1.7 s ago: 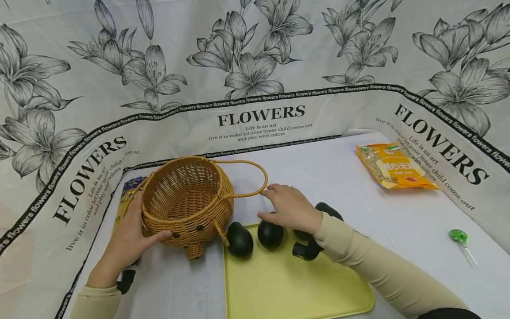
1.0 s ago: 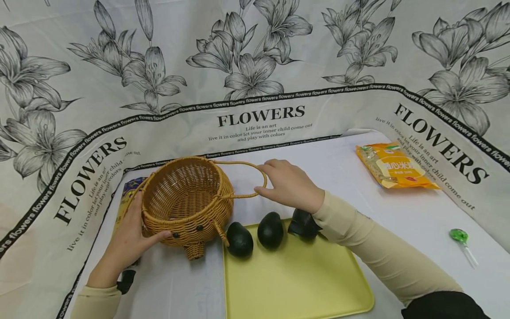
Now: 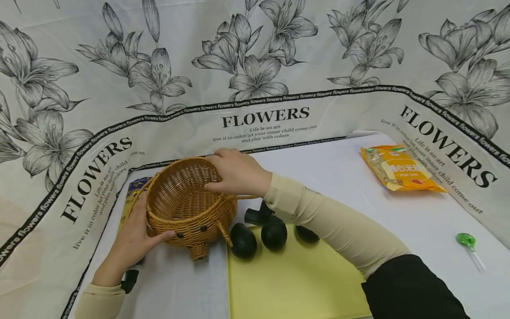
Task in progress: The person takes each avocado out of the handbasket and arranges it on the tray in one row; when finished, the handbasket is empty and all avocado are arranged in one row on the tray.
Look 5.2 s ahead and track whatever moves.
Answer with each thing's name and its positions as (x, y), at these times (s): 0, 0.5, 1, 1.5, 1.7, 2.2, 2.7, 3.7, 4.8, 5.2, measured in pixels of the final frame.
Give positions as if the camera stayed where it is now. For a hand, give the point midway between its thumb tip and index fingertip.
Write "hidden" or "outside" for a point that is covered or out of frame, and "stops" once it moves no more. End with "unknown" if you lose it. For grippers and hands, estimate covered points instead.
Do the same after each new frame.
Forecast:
right hand: (214, 172) (185, 177) (175, 175) (174, 185) (179, 189) (191, 210) (196, 220) (204, 216) (181, 196) (176, 185)

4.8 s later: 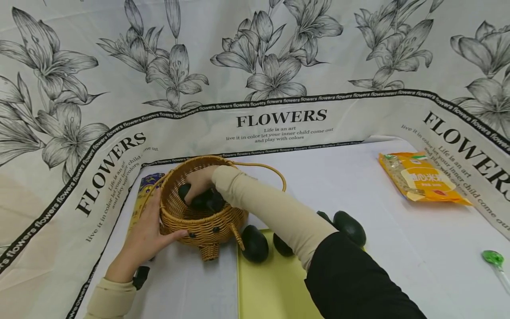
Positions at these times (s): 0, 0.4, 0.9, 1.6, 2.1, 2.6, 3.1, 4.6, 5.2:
dark green avocado: (194, 195) (192, 186) (203, 174) (223, 192) (237, 242) (230, 282) (233, 266) (250, 250) (251, 248)
dark green avocado: (254, 244) (254, 244) (254, 244) (254, 244) (254, 244) (254, 244) (259, 237) (279, 225) (280, 225)
dark green avocado: (283, 244) (283, 244) (283, 244) (283, 244) (283, 244) (283, 244) (283, 244) (304, 239) (307, 242)
right hand: (194, 194) (190, 182) (201, 170) (222, 188) (234, 241) (228, 281) (234, 270) (252, 252) (253, 257)

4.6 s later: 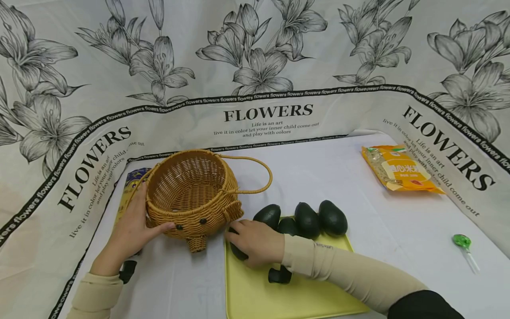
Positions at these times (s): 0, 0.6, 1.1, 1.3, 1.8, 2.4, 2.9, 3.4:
dark green avocado: (239, 243) (240, 241) (236, 243) (236, 243) (234, 239) (237, 233) stops
dark green avocado: (267, 218) (268, 218) (268, 218) (268, 218) (268, 218) (268, 218) (260, 228) (258, 235)
right hand: (241, 245) (243, 249) (236, 247) (235, 246) (236, 239) (238, 235) (260, 224) (258, 230)

